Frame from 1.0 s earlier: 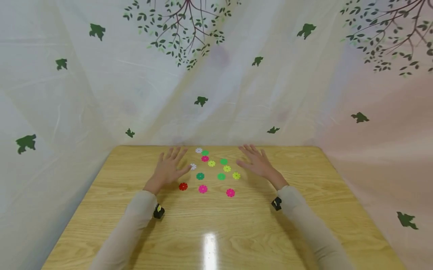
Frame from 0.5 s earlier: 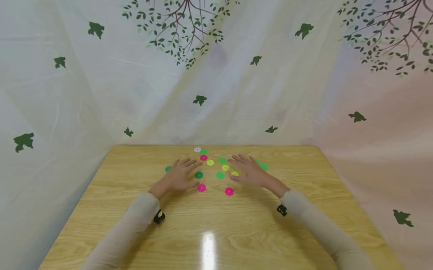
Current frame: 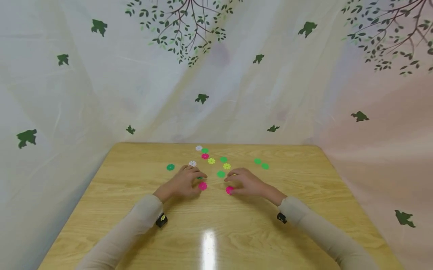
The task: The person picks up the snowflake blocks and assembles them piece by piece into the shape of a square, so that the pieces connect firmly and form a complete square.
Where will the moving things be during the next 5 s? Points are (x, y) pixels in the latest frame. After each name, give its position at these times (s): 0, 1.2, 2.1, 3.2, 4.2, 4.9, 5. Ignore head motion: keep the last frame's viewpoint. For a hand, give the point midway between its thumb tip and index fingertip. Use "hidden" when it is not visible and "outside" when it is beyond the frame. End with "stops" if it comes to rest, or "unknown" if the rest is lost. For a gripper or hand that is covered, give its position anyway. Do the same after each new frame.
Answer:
bright pink snowflake block: (203, 186) (203, 186) (207, 190) (207, 172) (209, 160) stops
deep pink snowflake block: (230, 190) (230, 190) (228, 193) (222, 171) (217, 158) stops
left hand: (205, 183) (203, 187) (207, 190) (207, 169) (208, 158) stops
right hand: (228, 187) (228, 192) (226, 195) (222, 168) (218, 156) stops

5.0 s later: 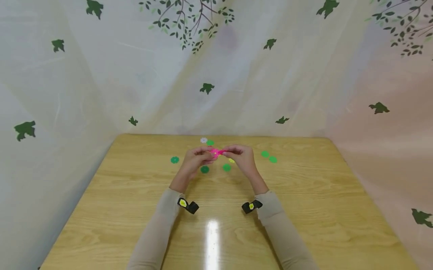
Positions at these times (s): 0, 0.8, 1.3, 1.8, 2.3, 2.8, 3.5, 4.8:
bright pink snowflake block: (214, 154) (205, 151) (205, 151) (204, 153) (203, 154) hidden hidden hidden
deep pink snowflake block: (221, 152) (211, 150) (211, 150) (209, 151) (207, 152) (209, 149) (215, 150) (216, 150)
light green snowflake block: (227, 168) (227, 168) (227, 168) (226, 167) (226, 165) (225, 153) (225, 148) (224, 148)
left hand: (213, 151) (205, 149) (205, 150) (205, 152) (205, 152) (210, 150) (216, 151) (218, 150)
right hand: (224, 151) (220, 154) (225, 164) (225, 169) (225, 167) (226, 152) (226, 146) (225, 146)

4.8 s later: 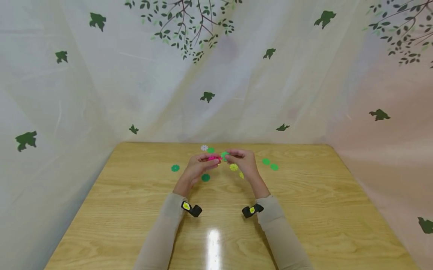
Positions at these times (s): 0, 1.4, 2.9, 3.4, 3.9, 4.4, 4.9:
deep pink snowflake block: (216, 158) (209, 157) (208, 160) stops
light green snowflake block: (225, 156) (218, 157) (216, 160) stops
yellow snowflake block: (242, 175) (242, 175) (242, 174) (235, 170) (227, 158) (224, 159) (223, 159)
right hand: (226, 154) (231, 156) (242, 176) (236, 169) (228, 156) stops

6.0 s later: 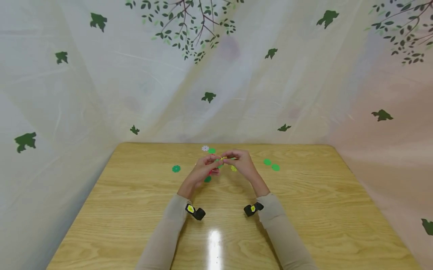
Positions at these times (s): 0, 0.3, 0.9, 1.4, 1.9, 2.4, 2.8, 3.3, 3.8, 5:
yellow snowflake block: (234, 169) (234, 169) (234, 168) (235, 171) (237, 172) (232, 163) (228, 157) (227, 157) stops
right hand: (223, 158) (228, 156) (235, 168) (236, 172) (237, 171) (232, 161) (229, 154) stops

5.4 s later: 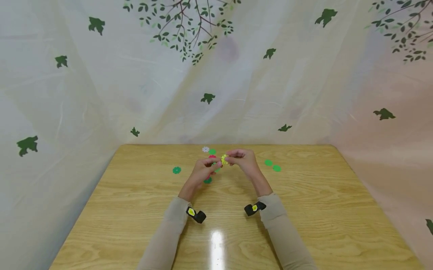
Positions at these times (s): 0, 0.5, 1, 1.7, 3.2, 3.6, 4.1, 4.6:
yellow snowflake block: hidden (222, 163) (217, 162) (213, 163) (215, 166) stops
yellow snowflake block: (225, 159) (222, 158) (217, 156) (213, 156) (216, 159) stops
light green snowflake block: (231, 162) (231, 162) (231, 162) (231, 160) (226, 165) (221, 161) stops
left hand: (223, 162) (224, 162) (218, 160) stops

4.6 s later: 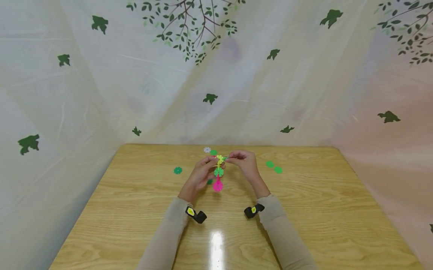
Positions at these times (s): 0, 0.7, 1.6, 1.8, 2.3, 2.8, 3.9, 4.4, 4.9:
bright pink snowflake block: (218, 186) (219, 186) (208, 188) (206, 188) (204, 187) (204, 188) stops
deep pink snowflake block: (219, 179) (219, 179) (210, 182) (207, 181) (205, 180) (205, 181) (207, 181) stops
light green snowflake block: (219, 173) (219, 172) (211, 175) stops
yellow snowflake block: (219, 166) (220, 166) (212, 168) stops
yellow snowflake block: (220, 158) (220, 158) (212, 160) (209, 160) stops
light green snowflake block: (224, 160) (224, 160) (218, 162) (217, 163) (214, 162) (213, 163) hidden hidden hidden
right hand: (228, 159) (228, 158) (221, 162) (221, 160) (220, 161) (219, 166) (227, 165) (225, 158) (223, 158)

